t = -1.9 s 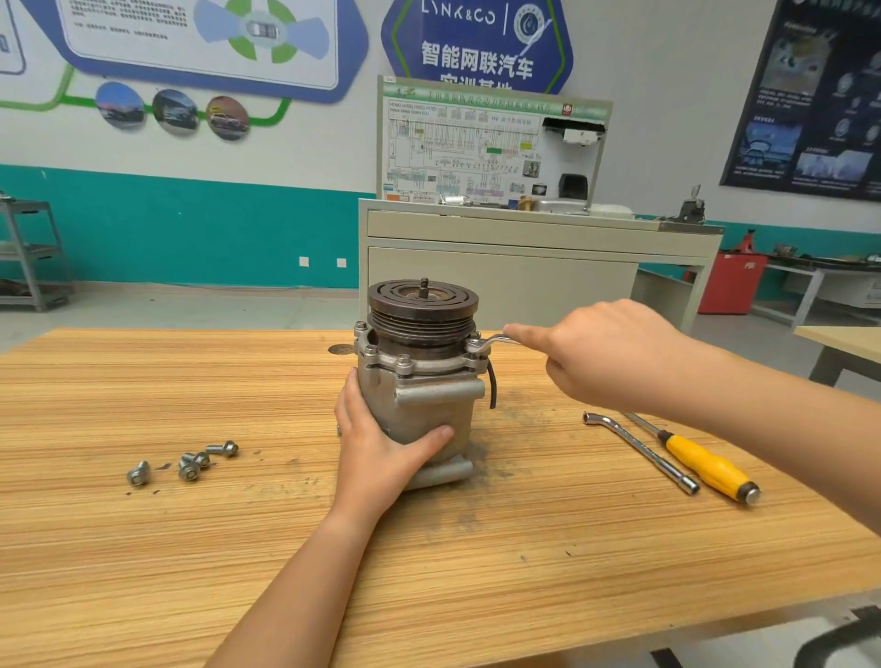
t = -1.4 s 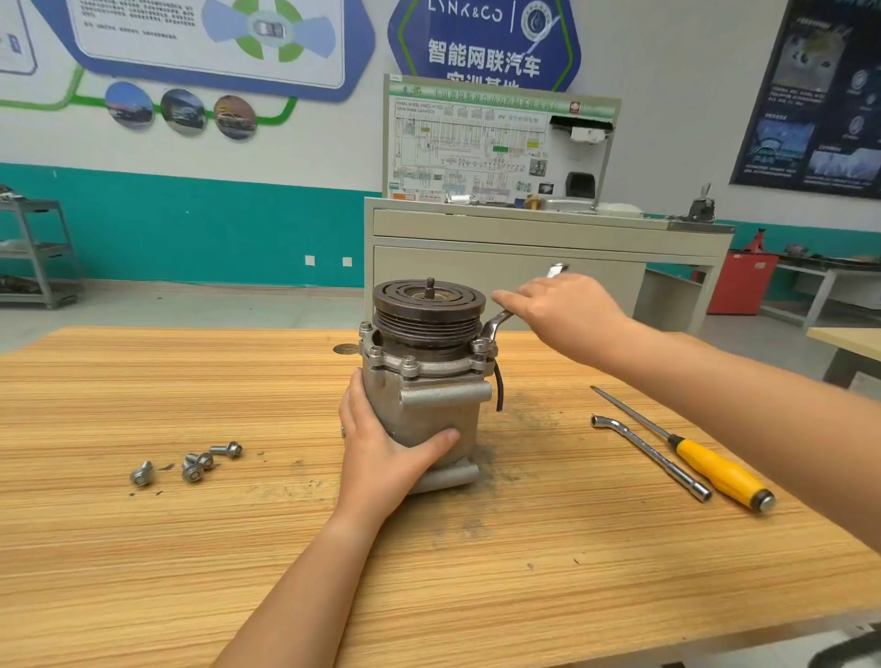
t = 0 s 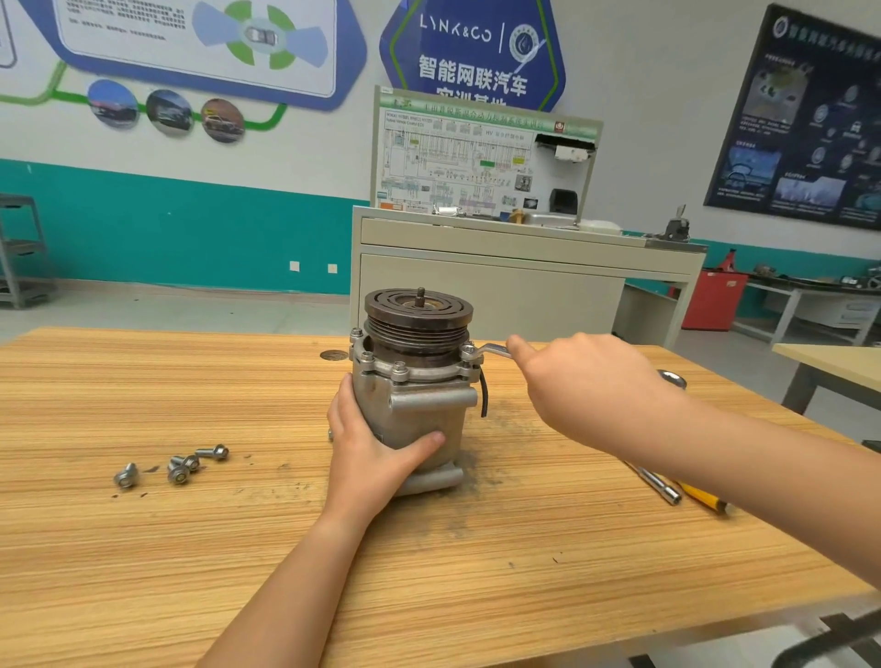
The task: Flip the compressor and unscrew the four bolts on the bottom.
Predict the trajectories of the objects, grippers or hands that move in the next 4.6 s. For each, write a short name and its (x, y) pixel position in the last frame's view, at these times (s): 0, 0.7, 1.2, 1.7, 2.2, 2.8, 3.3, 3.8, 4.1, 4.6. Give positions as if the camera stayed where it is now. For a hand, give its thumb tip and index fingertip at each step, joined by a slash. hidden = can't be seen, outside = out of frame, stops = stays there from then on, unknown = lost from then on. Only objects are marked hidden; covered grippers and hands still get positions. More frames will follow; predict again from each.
silver double-ended ring wrench: (567, 362) (568, 355) (567, 354) (562, 346) (489, 321) (561, 374) (571, 364) (538, 313) (490, 317) (558, 365)
right hand: (545, 355)/(504, 320) (533, 351)/(518, 336) (547, 346)/(507, 322) (530, 341)/(498, 319) (489, 316)/(476, 310) (537, 364)/(504, 320) (549, 355)/(503, 337) (535, 310)/(493, 307) (493, 314)/(473, 311) (538, 352)/(505, 307)

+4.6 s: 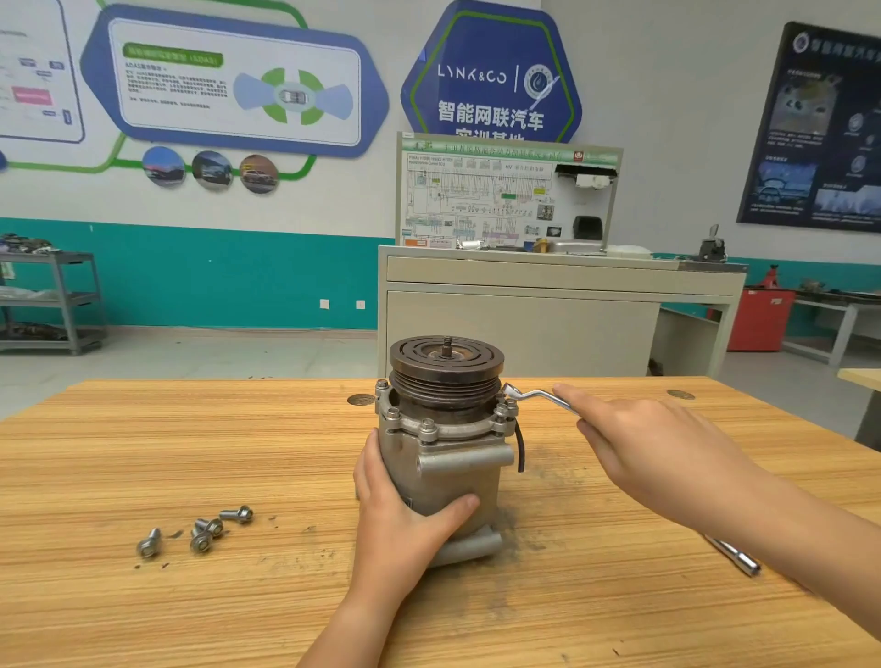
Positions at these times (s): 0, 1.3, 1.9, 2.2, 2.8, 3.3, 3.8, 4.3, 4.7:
silver double-ended ring wrench: (603, 420) (592, 374) (587, 362) (601, 427) (614, 423) (606, 384) (516, 367) (601, 407) (615, 426)
right hand: (578, 405)/(539, 356) (581, 359)/(513, 350) (564, 366)/(550, 329) (573, 419)/(533, 374) (579, 412)/(508, 363) (582, 367)/(511, 351) (521, 356)/(500, 354) (574, 399)/(544, 363) (581, 410)/(543, 380)

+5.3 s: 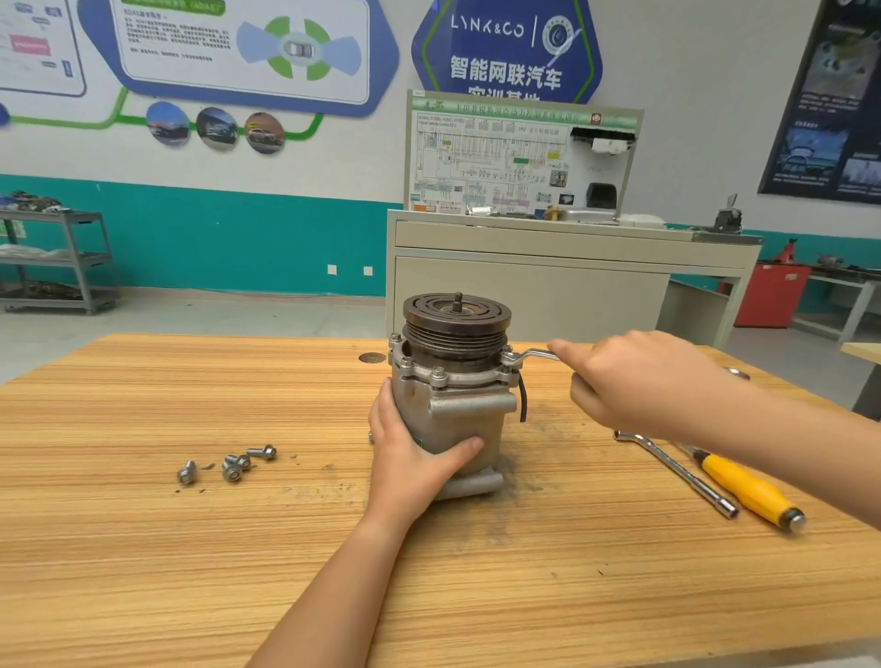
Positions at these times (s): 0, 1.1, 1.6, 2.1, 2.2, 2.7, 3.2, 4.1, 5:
silver double-ended ring wrench: (619, 365) (602, 382) (611, 383) (572, 324) (546, 326) (578, 380) (525, 432) (525, 442) (525, 446)
short silver bolt: (508, 359) (507, 363) (506, 360) (506, 357) (506, 358) (505, 360) (505, 360) hidden (190, 496)
left hand: (481, 445)/(392, 369) (479, 445)/(390, 369) (480, 444)/(391, 371) (480, 444)/(392, 369) (481, 445)/(391, 368) (482, 444)/(392, 368) (466, 389)/(409, 322) (515, 325)/(517, 330) (196, 504)/(185, 501)
right hand: (564, 364)/(533, 329) (573, 369)/(550, 336) (596, 374)/(560, 349) (562, 315)/(525, 306) (549, 320)/(522, 313) (560, 350)/(548, 357) (511, 391)/(499, 395) (509, 395)/(502, 405) (512, 398)/(500, 404)

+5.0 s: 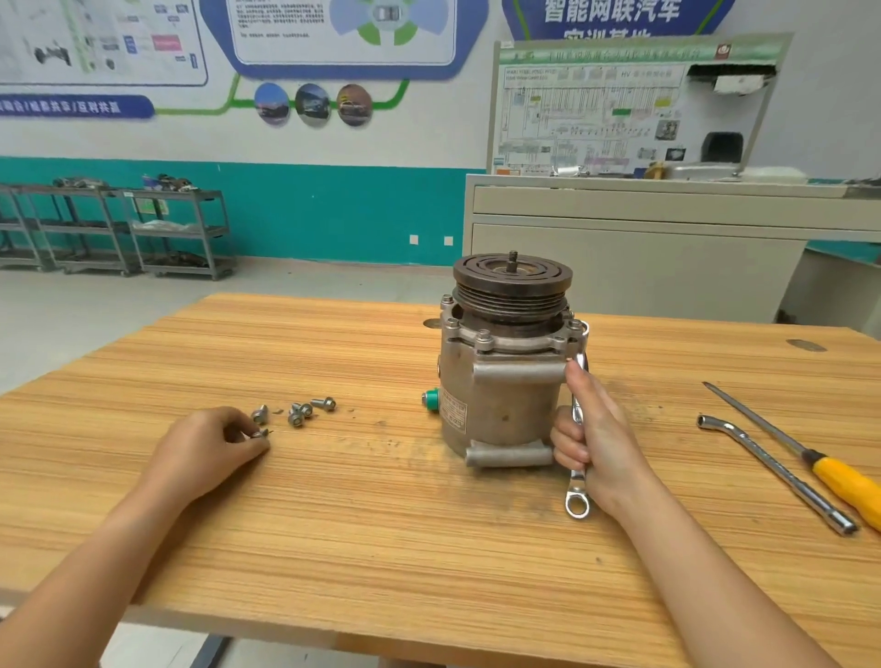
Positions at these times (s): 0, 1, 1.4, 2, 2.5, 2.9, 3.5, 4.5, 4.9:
silver double-ended ring wrench: (578, 420) (606, 380) (619, 357) (625, 336) (617, 350) (674, 376) (656, 380) (666, 355) (664, 354)
short silver bolt: hidden (558, 339) (551, 343) (558, 338) (532, 351) stops
left hand: (266, 441)/(257, 437) (508, 373)/(450, 305) (499, 363)/(456, 309) (548, 380)/(441, 291) (504, 383)/(425, 288) (500, 378)/(428, 310) stops
right hand: (566, 367)/(555, 373) (588, 343)/(577, 323) (590, 341)/(572, 329) (589, 296)/(592, 325) (580, 314)/(566, 341) (607, 341)/(584, 327) (611, 371)/(552, 293) (635, 339)/(588, 300) (648, 341)/(591, 302)

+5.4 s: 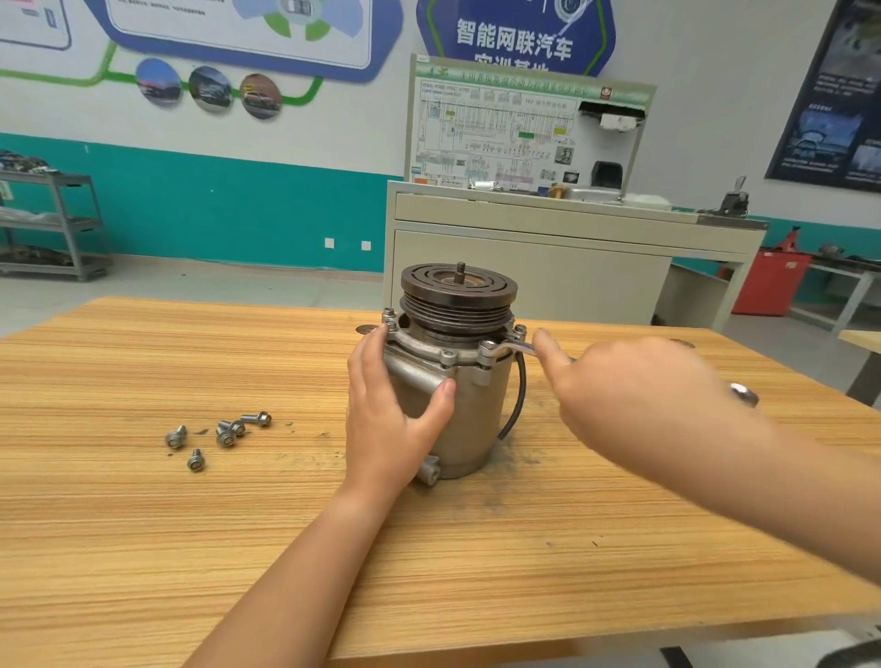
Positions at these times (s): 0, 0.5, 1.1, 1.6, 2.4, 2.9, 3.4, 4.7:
silver double-ended ring wrench: (606, 368) (535, 312) (606, 371) (600, 378) (532, 314) (615, 363) (594, 375) (607, 360)
right hand: (581, 364)/(519, 299) (571, 309)/(540, 305) (584, 360)/(542, 320) (587, 384)/(527, 316) (548, 306)/(524, 306) (600, 359)/(569, 331) (578, 376)/(522, 345) (576, 352)/(554, 349)

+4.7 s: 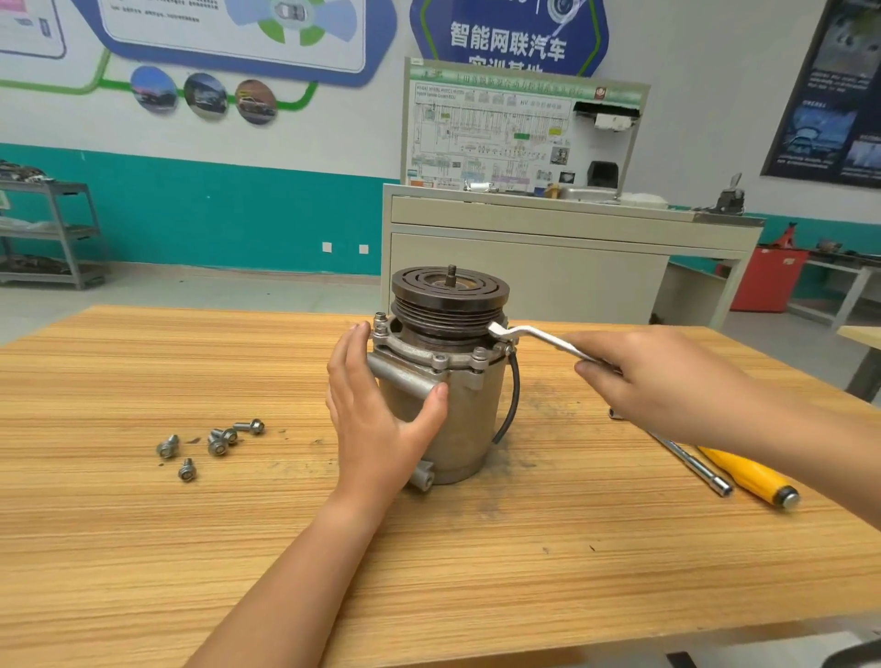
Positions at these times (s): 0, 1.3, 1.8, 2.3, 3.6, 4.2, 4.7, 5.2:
silver double-ended ring wrench: (600, 362) (525, 327) (588, 363) (590, 387) (590, 370) (589, 372) (593, 386) (604, 336)
right hand: (569, 355)/(547, 352) (539, 317)/(515, 313) (571, 358)/(543, 313) (578, 390)/(517, 317) (608, 378)/(544, 310) (596, 371)/(524, 312) (581, 393)/(523, 331) (593, 324)/(540, 311)

